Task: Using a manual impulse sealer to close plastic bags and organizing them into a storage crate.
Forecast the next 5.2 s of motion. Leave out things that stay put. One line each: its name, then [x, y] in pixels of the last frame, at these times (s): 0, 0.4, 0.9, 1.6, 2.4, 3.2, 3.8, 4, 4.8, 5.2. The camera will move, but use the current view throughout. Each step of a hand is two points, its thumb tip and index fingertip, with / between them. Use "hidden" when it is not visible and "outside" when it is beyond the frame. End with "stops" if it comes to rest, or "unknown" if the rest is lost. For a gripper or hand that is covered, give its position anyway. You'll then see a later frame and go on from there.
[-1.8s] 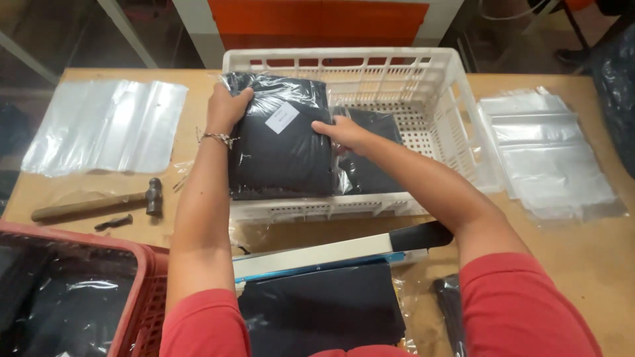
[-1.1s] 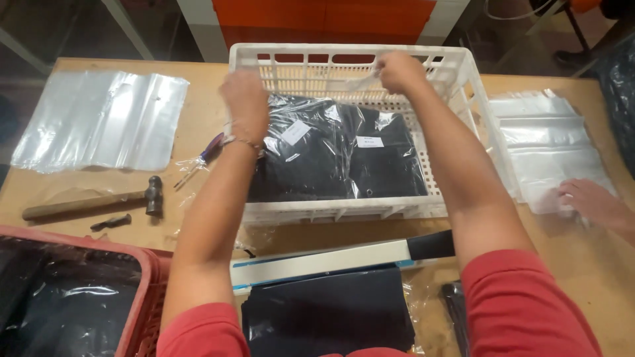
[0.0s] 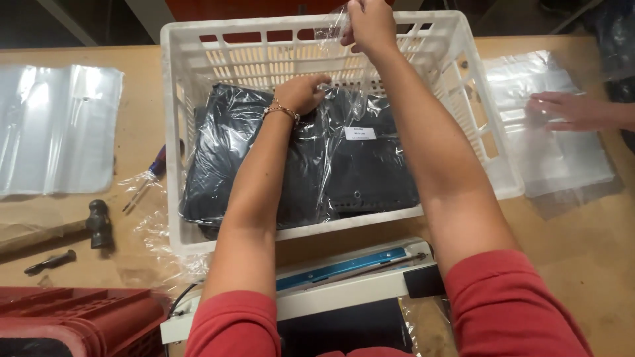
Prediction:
black packet in clear labelled bag: [262, 157] [268, 154] [269, 153] [270, 141] [327, 79] [269, 80] [259, 90] [256, 94] [252, 46] [251, 58]
black packet in clear labelled bag: [369, 152] [369, 152] [369, 152] [369, 152] [369, 152] [369, 152] [369, 152] [369, 152] [369, 152] [354, 143]
clear plastic offcut strip: [332, 30] [354, 16] [141, 138] stops
left hand: [324, 92]/[328, 88] [324, 88]/[326, 90] [324, 90]/[313, 86] [222, 94]/[216, 61] [252, 89]/[250, 112] [218, 53]/[204, 68] [261, 108]/[251, 61] [261, 119]/[265, 118] [242, 66]/[240, 60] [256, 97]/[242, 75]
right hand: [356, 8]/[347, 20] [227, 16]/[238, 29] [255, 35]/[267, 46] [278, 100]/[287, 94] [379, 65]/[390, 37] [324, 59]/[313, 71] [335, 77]/[354, 92] [385, 134]/[406, 123] [385, 139]/[400, 128] [378, 122]/[403, 118]

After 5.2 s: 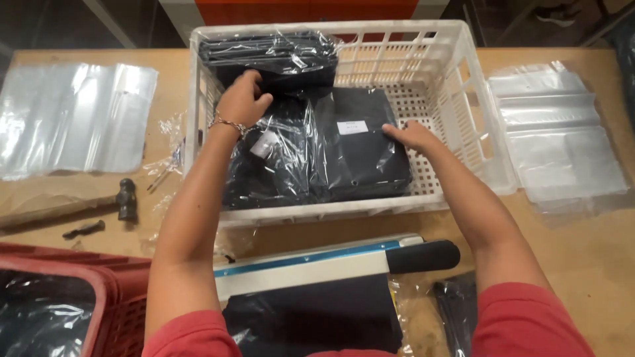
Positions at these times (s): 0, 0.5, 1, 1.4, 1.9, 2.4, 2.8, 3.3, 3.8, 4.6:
black packet in clear labelled bag: [268, 62] [271, 82] stops
black packet in clear labelled bag: [357, 143] [363, 150] [361, 143] [376, 147] [413, 130] [342, 114] [304, 169] [282, 165] [286, 158] [270, 156]
left hand: [271, 97]/[261, 78] [320, 139]/[307, 146] [334, 140]/[309, 146] [346, 124]/[319, 136] [380, 140]/[366, 131] [327, 86]/[327, 37] [343, 128]/[349, 127] [329, 229]/[311, 167] [306, 207]/[315, 188] [274, 209]/[278, 188]
right hand: [382, 125]/[409, 124] [387, 135]/[402, 147] [380, 141]/[387, 138] [406, 137]/[410, 135] [430, 159]/[451, 128] [425, 154]/[423, 92] [336, 150]/[329, 171] [328, 170]/[330, 185] [326, 152]/[337, 158] [294, 136]/[303, 144]

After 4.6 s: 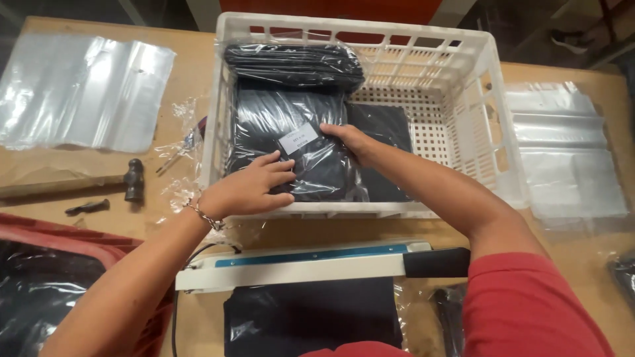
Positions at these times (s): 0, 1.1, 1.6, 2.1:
black packet in clear labelled bag: [292, 145] [394, 152] [394, 152] hidden
left hand: [294, 197]/[297, 178] [337, 248]/[336, 230] outside outside
right hand: [316, 127]/[321, 136] [436, 140]/[445, 112] outside outside

